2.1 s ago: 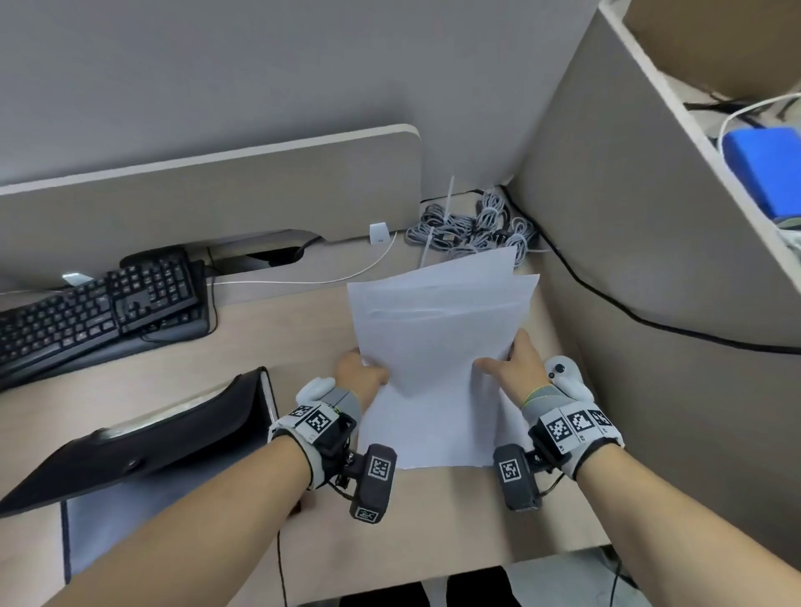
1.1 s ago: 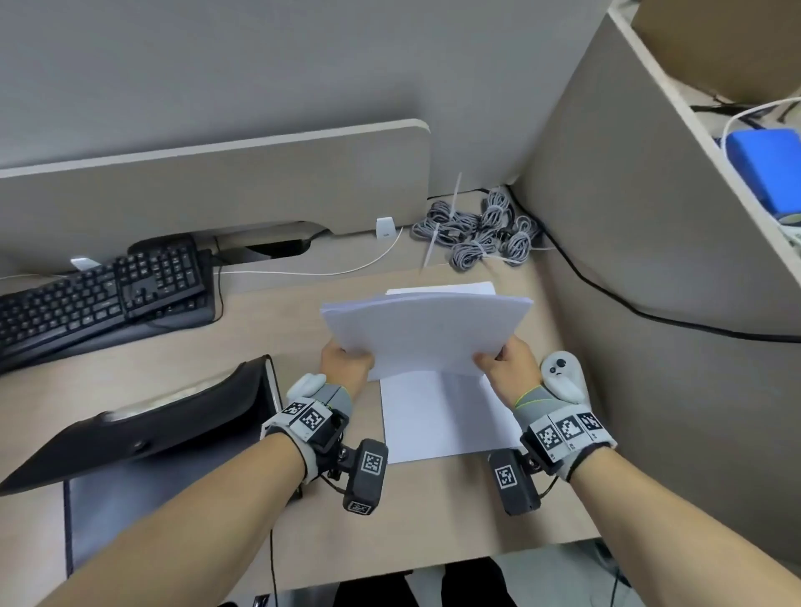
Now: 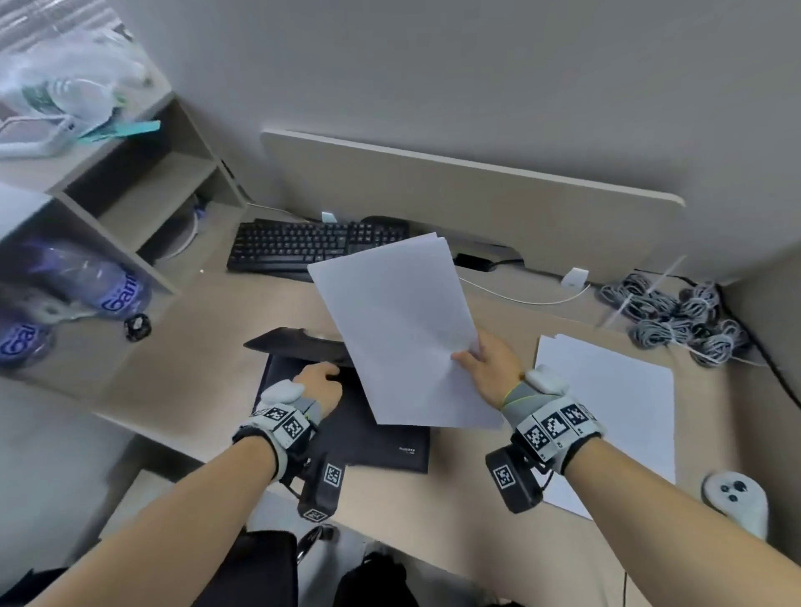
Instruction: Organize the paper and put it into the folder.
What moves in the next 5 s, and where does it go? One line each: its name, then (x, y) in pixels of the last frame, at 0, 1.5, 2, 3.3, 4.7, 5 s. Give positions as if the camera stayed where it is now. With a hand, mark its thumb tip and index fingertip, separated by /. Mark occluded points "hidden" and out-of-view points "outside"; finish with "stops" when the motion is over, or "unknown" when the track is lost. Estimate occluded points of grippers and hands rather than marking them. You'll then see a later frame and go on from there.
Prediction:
bunch of white paper sheets: (403, 332) (378, 180) (400, 166) (406, 182) (391, 254) (389, 264)
black accordion folder: (348, 407) (376, 311) (388, 311) (395, 314) stops
left hand: (327, 388)/(335, 365) (341, 276)/(343, 277) (335, 295)/(341, 289) (360, 318)/(351, 317) (353, 300)/(337, 297) (353, 301)/(340, 293)
right hand: (456, 352)/(451, 329) (450, 191)/(447, 174) (472, 187)/(464, 163) (474, 191)/(469, 161) (467, 235)/(440, 221) (463, 241)/(437, 230)

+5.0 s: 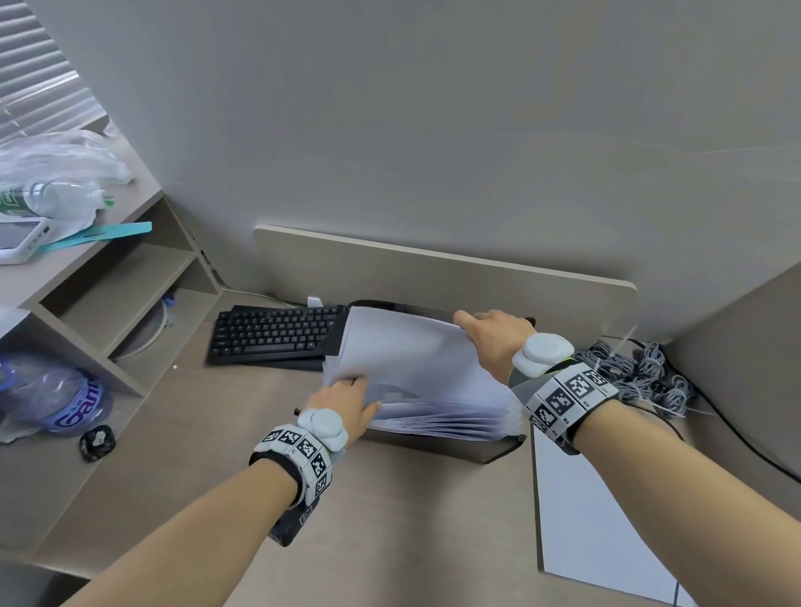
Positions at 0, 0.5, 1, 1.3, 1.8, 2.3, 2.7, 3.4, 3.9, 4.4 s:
bunch of white paper sheets: (411, 358) (410, 382) hidden hidden hidden hidden hidden hidden hidden hidden
black accordion folder: (423, 415) (419, 397) (400, 406) (383, 436) (395, 398) (407, 398) stops
left hand: (379, 398)/(361, 390) (376, 398)/(366, 403) (356, 409)/(352, 392) (347, 434)/(336, 421) (378, 390)/(374, 382) (414, 421)/(423, 392) (417, 420)/(430, 398) (442, 429)/(431, 414) (443, 470)/(428, 432) (391, 425)/(389, 421)
right hand: (492, 340)/(470, 332) (456, 347)/(470, 327) (449, 333)/(457, 341) (429, 327)/(438, 337) (440, 294)/(447, 307) (457, 302)/(462, 313) (461, 308)/(466, 319) (462, 310)/(466, 321) (463, 311)/(466, 321) (458, 323)/(459, 332)

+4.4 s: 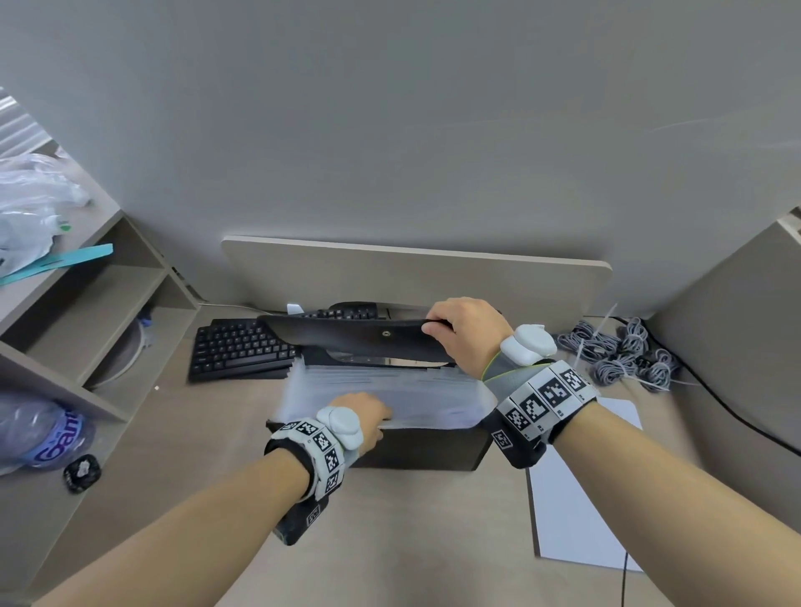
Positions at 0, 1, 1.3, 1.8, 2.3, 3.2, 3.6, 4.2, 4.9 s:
black accordion folder: (388, 398) (353, 497) (342, 499) stops
bunch of white paper sheets: (582, 488) (582, 488) (582, 488) (582, 488) (594, 470) (605, 472) (604, 473) (607, 475) (609, 478)
left hand: (375, 428)/(373, 425) (412, 475)/(406, 460) (505, 484)/(495, 478) (530, 477)/(512, 477) (559, 470)/(558, 477) (545, 474)/(542, 469) (543, 477)/(548, 470) (540, 490)/(565, 483) (542, 483)/(547, 473)
right hand: (428, 321)/(430, 331) (453, 423)/(444, 412) (560, 453)/(551, 442) (621, 487)/(613, 470) (600, 484)/(602, 478) (595, 484)/(596, 469) (580, 492)/(567, 484) (572, 490)/(571, 490) (581, 500)/(563, 489)

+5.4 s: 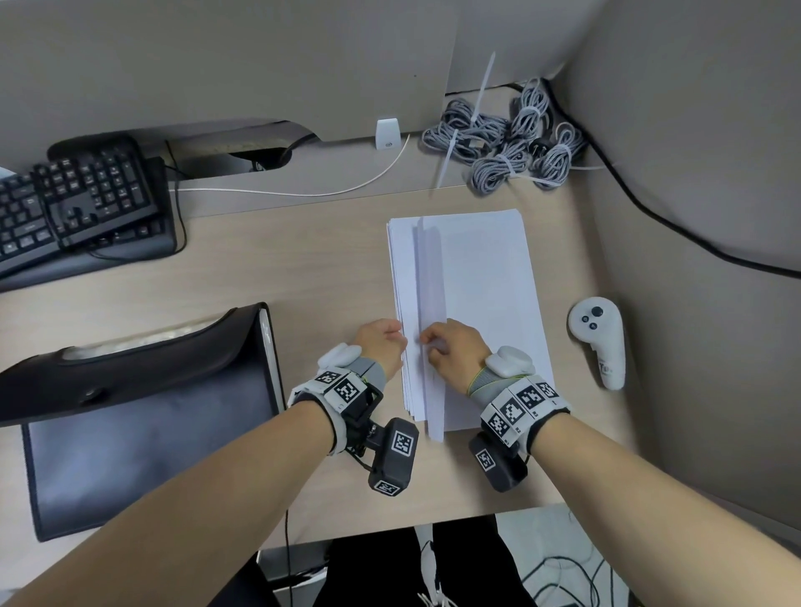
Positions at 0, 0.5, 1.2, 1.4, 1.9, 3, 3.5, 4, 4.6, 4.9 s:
bunch of white paper sheets: (482, 315) (482, 318) (485, 317) (486, 317) (486, 318) (491, 315) stops
left hand: (398, 342)/(403, 326) (405, 343)/(413, 328) (415, 354)/(426, 335) (415, 347)/(425, 333) (424, 340)/(419, 332) (408, 357)/(432, 343) (395, 339)/(405, 331) (410, 336)/(411, 331) (425, 334)/(423, 339) (442, 330)/(432, 333)
right hand: (434, 351)/(422, 343) (427, 348)/(423, 342) (437, 343)/(443, 345) (436, 338)/(442, 344) (436, 335)/(443, 344) (413, 334)/(439, 315) (451, 328)/(457, 334) (451, 330)/(455, 327) (456, 331)/(460, 324) (447, 325)/(456, 321)

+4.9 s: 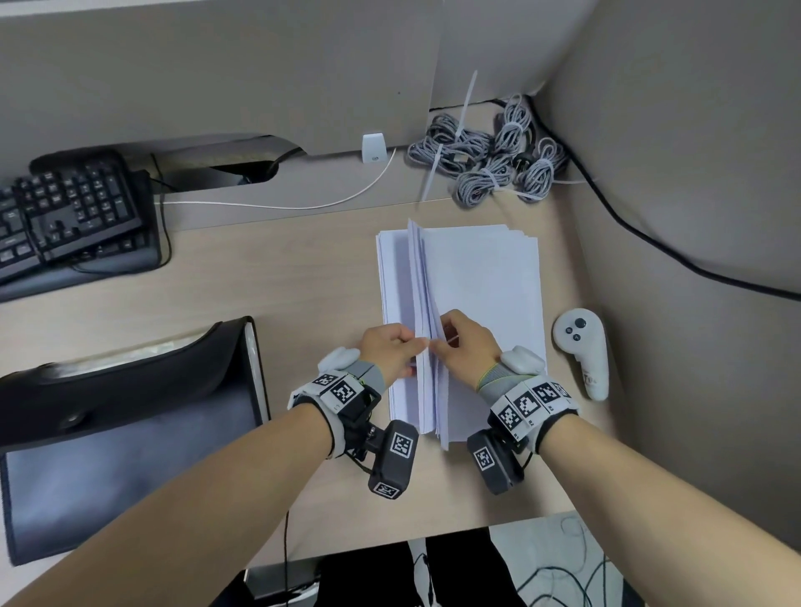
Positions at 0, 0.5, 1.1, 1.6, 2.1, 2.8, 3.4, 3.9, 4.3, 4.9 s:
black accordion folder: (130, 437) (130, 437) (130, 437) (130, 437) (130, 437) (130, 437) (130, 437) (130, 437) (130, 437) (147, 436)
bunch of white paper sheets: (482, 328) (484, 329) (483, 330) (477, 331) (455, 333) (448, 272) (452, 281) (445, 264) (278, 303) (48, 312)
left hand: (427, 342)/(418, 346) (397, 347)/(402, 342) (403, 337)/(394, 338) (406, 333)/(400, 339) (418, 333)/(411, 329) (390, 299)/(386, 289) (367, 313)/(368, 307) (380, 309)/(379, 308) (254, 384)/(245, 407) (52, 393)/(44, 352)
right hand: (433, 338)/(441, 334) (446, 338)/(450, 343) (441, 338)/(447, 345) (439, 336)/(446, 346) (424, 348)/(416, 347) (509, 299)/(513, 276) (520, 309)/(516, 301) (497, 302)/(505, 308) (379, 305)/(362, 295) (158, 313)/(152, 302)

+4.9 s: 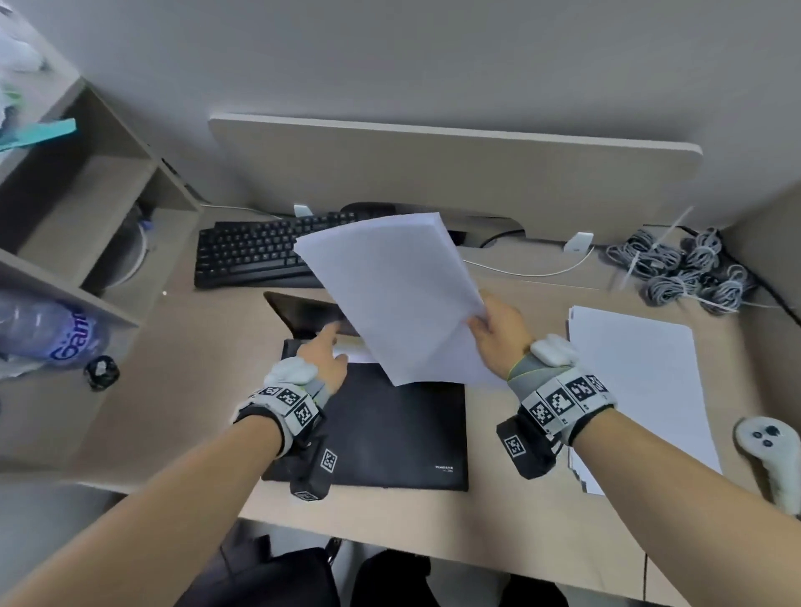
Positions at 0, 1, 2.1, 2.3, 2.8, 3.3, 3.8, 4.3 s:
black accordion folder: (369, 413) (382, 395) (417, 352) (421, 357) (421, 356) (431, 359) stops
bunch of white paper sheets: (400, 300) (364, 252) (410, 192) (414, 194) (418, 195) (430, 188) (434, 186) (438, 184)
left hand: (342, 357)/(338, 327) (342, 357)/(343, 329) (376, 342)/(363, 334) (391, 349)/(357, 364) (385, 359)/(378, 336) (403, 361)/(375, 364) (404, 357)/(400, 338) (409, 367)/(391, 365)
right hand: (470, 319)/(463, 311) (454, 258)/(447, 264) (533, 206)/(518, 204) (536, 208)/(518, 203) (542, 210)/(521, 207) (553, 199)/(534, 194) (561, 202)/(540, 198) (556, 201)/(536, 200)

